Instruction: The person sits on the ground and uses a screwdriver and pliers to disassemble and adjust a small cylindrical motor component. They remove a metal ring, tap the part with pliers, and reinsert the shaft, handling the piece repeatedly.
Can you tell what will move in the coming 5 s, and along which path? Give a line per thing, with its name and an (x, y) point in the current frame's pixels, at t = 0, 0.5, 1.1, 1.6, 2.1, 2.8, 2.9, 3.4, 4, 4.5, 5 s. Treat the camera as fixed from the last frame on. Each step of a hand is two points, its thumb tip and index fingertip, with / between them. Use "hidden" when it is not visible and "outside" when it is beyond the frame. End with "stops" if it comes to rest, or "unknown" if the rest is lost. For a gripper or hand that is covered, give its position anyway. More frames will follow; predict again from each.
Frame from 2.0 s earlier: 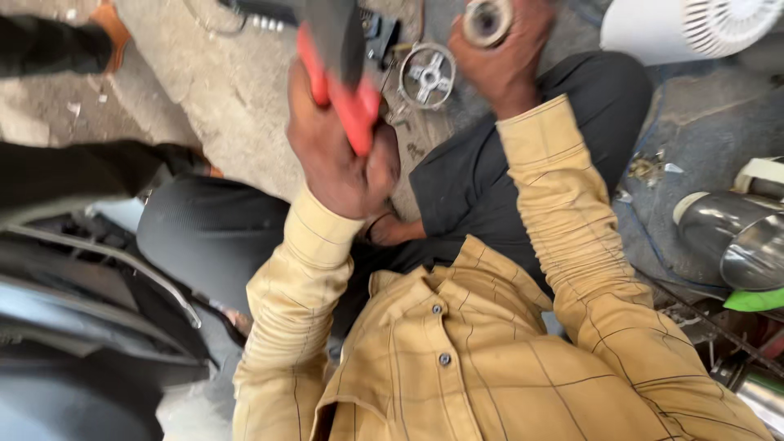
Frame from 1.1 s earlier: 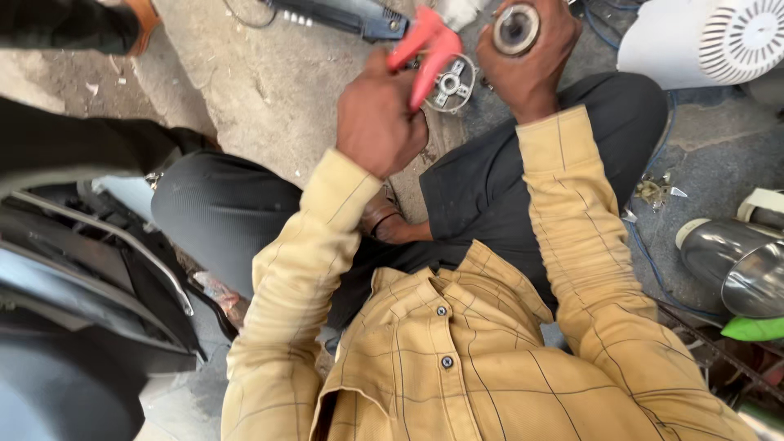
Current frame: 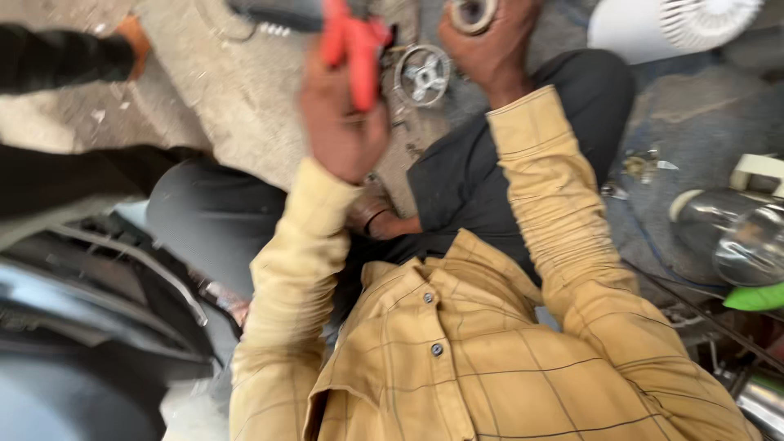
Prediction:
red-handled pliers: (350, 34) (295, 27) (367, 27) (271, 57) (202, 140) (230, 83) (243, 103) (411, 31) (255, 87) (256, 137) (427, 37)
left hand: (378, 89)/(382, 58) (357, 97)/(367, 86) (375, 107)/(385, 98) (356, 111)/(369, 89) (380, 113)/(385, 99) (357, 112)/(364, 93) (363, 115)/(368, 91) (375, 111)/(382, 86) (331, 116)/(333, 85) (372, 114)/(386, 95) (389, 109)/(395, 90)
right hand: (449, 10)/(475, 6) (456, 3)/outside (448, 6)/outside (445, 5)/(468, 4) (445, 11)/(465, 2) (439, 5)/outside (436, 8)/outside (436, 9)/outside (439, 3)/outside (440, 10)/(458, 1) (437, 5)/outside

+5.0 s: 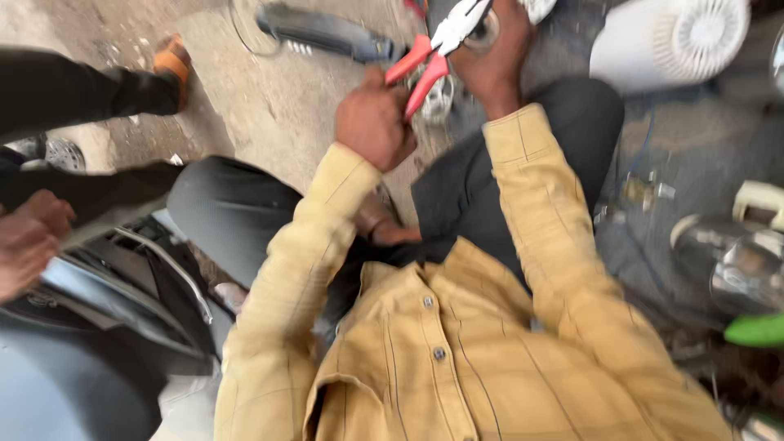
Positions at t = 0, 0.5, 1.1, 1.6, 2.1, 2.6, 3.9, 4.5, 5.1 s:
red-handled pliers: (434, 51) (324, 29) (420, 49) (367, 18) (264, 134) (417, 56) (389, 57) (291, 175) (396, 53)
cylindrical motor rotor with shaft: (483, 29) (468, 8) (466, 22) (460, 14) (458, 33) (464, 29) (478, 38) (473, 11) (477, 32)
left hand: (396, 119)/(403, 101) (367, 107)/(370, 90) (395, 112)/(401, 94) (372, 106)/(376, 77) (363, 133)/(364, 118) (395, 116)/(393, 90) (377, 115)/(371, 65) (389, 123)/(391, 97) (385, 121)/(390, 100)
right hand: (443, 24)/(462, 11) (444, 14)/(465, 7) (439, 20)/(454, 6) (439, 14)/(456, 4) (434, 20)/(449, 12) (436, 21)/(451, 8) (447, 14)/outside outside (442, 1)/outside

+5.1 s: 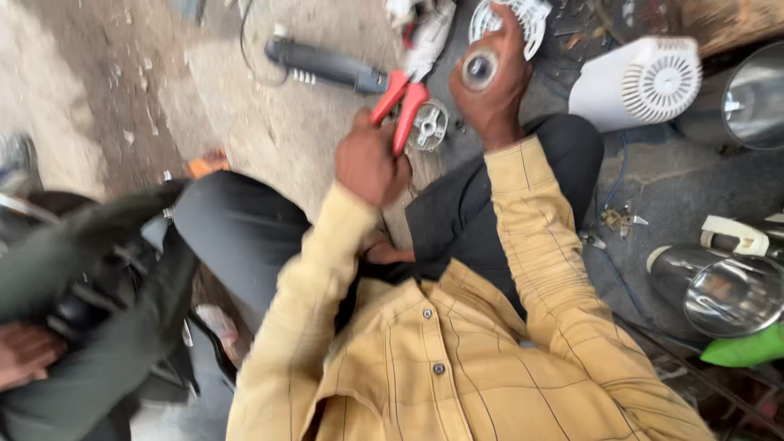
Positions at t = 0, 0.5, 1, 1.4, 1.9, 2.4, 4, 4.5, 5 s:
red-handled pliers: (409, 82) (412, 71) (337, 197) (371, 105) (421, 86) (422, 136) (383, 132) stops
cylindrical motor rotor with shaft: (479, 70) (477, 39) (470, 76) (469, 65) (467, 62) (488, 55) (401, 115) (381, 115) (387, 109)
left hand: (395, 140)/(401, 121) (398, 154)/(403, 144) (402, 156)/(409, 129) (388, 149)/(397, 107) (396, 147)/(401, 135) (400, 166)/(403, 154) (397, 128)/(398, 104) (380, 128)/(377, 103) (391, 124)/(384, 99)
right hand: (450, 43)/(484, 7) (436, 58)/(478, 18) (440, 52)/(475, 22) (443, 47)/(481, 7) (433, 55)/(477, 4) (448, 55)/(471, 26) (422, 106)/(421, 101) unknown

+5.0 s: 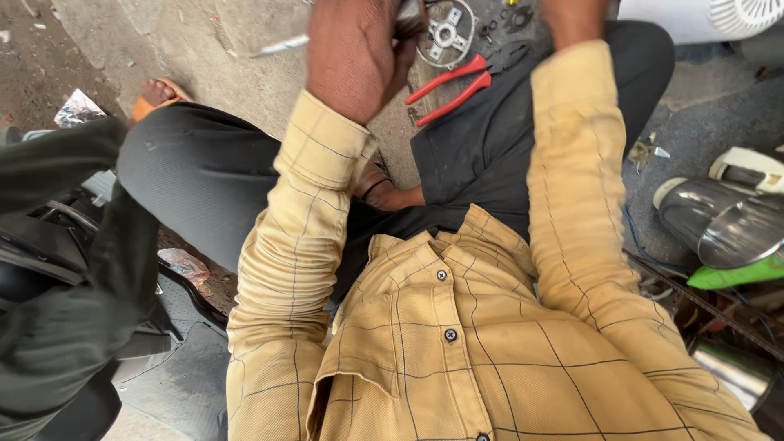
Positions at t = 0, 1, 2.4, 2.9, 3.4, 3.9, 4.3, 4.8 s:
red-handled pliers: (475, 74) (493, 62) (527, 18) outside (433, 25) (435, 23) (439, 27) (466, 20)
cylindrical motor rotor with shaft: (408, 15) (606, 5) (534, 5) (523, 11) outside outside outside (543, 43)
left hand: (409, 37)/outside (451, 98)/(450, 83) (459, 54)/outside (456, 51)/outside (430, 68)/(428, 5) (409, 125)/(429, 67) (418, 121)/(425, 84) (452, 88)/(458, 58)
right hand: (512, 15)/(531, 20) outside outside outside outside outside outside (493, 83)/(505, 53)

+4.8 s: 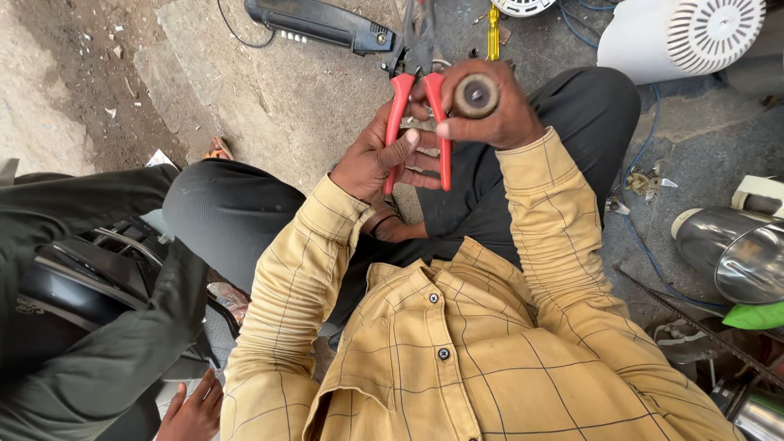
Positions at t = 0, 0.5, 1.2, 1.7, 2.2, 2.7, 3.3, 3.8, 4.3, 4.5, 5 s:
red-handled pliers: (418, 83) (409, 96) (391, 144) (390, 123) (459, 188) (519, 169) (608, 187) (500, 121) (439, 197) (518, 115) (475, 231)
cylindrical motor rotor with shaft: (475, 96) (464, 97) (433, 133) (443, 127) (435, 104) (463, 99) (471, 71) (478, 78) (478, 76) (478, 91) (472, 71)
left hand: (411, 136)/(419, 112) (415, 130)/(434, 127) (368, 179)/(370, 153) (369, 107)/(382, 89) (405, 174)/(384, 135) (508, 147)/(491, 66) (514, 151)/(514, 80) (506, 124)/(497, 89) (501, 117)/(485, 98) (518, 122)/(494, 104) (523, 162)/(506, 148)
right hand: (440, 129)/(446, 106) (427, 124)/(440, 100) (411, 146)/(410, 123) (414, 160)/(416, 131) (408, 117)/(421, 95) (427, 101)/(445, 67) (437, 82)/(457, 65) (431, 77)/(456, 55) (446, 95)/(461, 65) (445, 75)/(456, 59) (443, 76)/(461, 57)

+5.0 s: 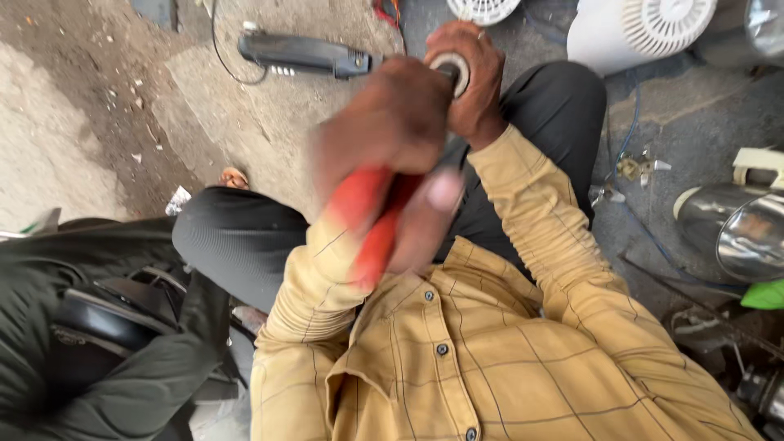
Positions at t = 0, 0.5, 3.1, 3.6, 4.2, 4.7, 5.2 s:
red-handled pliers: (380, 196) (393, 136) (399, 163) stops
cylindrical motor rotor with shaft: (450, 75) (479, 59) (531, 31) (529, 27) (484, 39) (431, 62) (444, 60)
short metal rod: hidden hidden hidden hidden (432, 31) (378, 58) (412, 44)
left hand: (465, 145)/(443, 132) (389, 161)/(395, 129) unknown
right hand: (423, 82)/(438, 63) (446, 62)/(462, 45) (507, 9)/(522, 8) (506, 5)/(521, 4) (454, 30)/(487, 6) (397, 73)/(416, 49) (406, 71)/(427, 51)

